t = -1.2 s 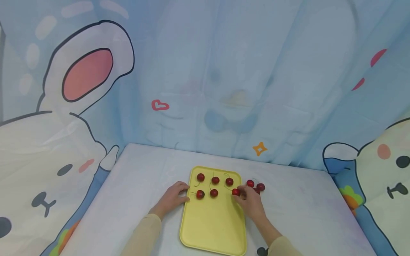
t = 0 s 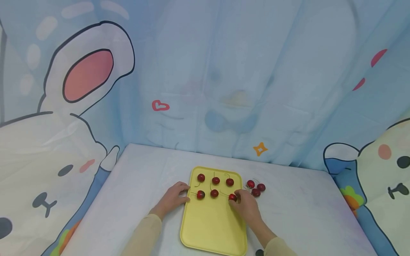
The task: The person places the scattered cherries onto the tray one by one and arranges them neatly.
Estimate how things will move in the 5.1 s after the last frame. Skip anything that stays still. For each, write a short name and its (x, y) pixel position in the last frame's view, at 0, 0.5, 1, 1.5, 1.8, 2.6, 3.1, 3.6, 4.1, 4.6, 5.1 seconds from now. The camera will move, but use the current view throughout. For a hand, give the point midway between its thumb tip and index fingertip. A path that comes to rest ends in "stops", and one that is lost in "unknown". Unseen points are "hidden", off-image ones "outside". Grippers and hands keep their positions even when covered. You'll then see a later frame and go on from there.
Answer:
red cherry with stem: (256, 193) (256, 193) (256, 193) (256, 193) (255, 192) (258, 188) (246, 185) (229, 189) (209, 203) (200, 209) (199, 209)
right hand: (243, 195) (251, 196) (269, 196) (269, 194) (268, 192) (268, 186) (258, 184) (240, 189) (221, 201) (212, 206) (211, 206)

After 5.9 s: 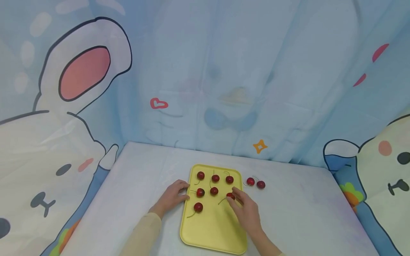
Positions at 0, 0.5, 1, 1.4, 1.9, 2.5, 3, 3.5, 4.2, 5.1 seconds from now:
red cherry with stem: (247, 200) (247, 200) (247, 200) (248, 201) (247, 198) (226, 202) (217, 207) (214, 208) stops
right hand: (241, 190) (261, 191) (260, 197) (258, 198) (256, 195) (236, 200) (227, 205) (224, 205) (230, 205) (275, 194)

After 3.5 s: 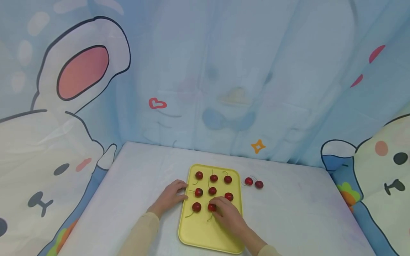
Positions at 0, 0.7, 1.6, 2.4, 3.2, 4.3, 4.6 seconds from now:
red cherry with stem: (259, 184) (259, 184) (259, 184) (259, 184) (261, 185) (234, 206) (231, 210)
right hand: (222, 205) (229, 205) (273, 194) (272, 182) (271, 181) (243, 204) (240, 207)

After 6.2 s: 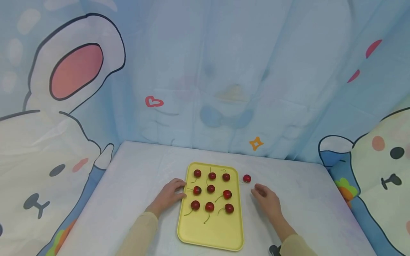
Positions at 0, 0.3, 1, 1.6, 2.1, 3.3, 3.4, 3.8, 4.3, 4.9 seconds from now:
red cherry with stem: (247, 178) (247, 178) (247, 178) (247, 178) (240, 177) (194, 218) (194, 219) stops
right hand: (263, 185) (262, 180) (259, 175) (258, 175) (250, 175) (205, 215) (204, 216) (203, 219) stops

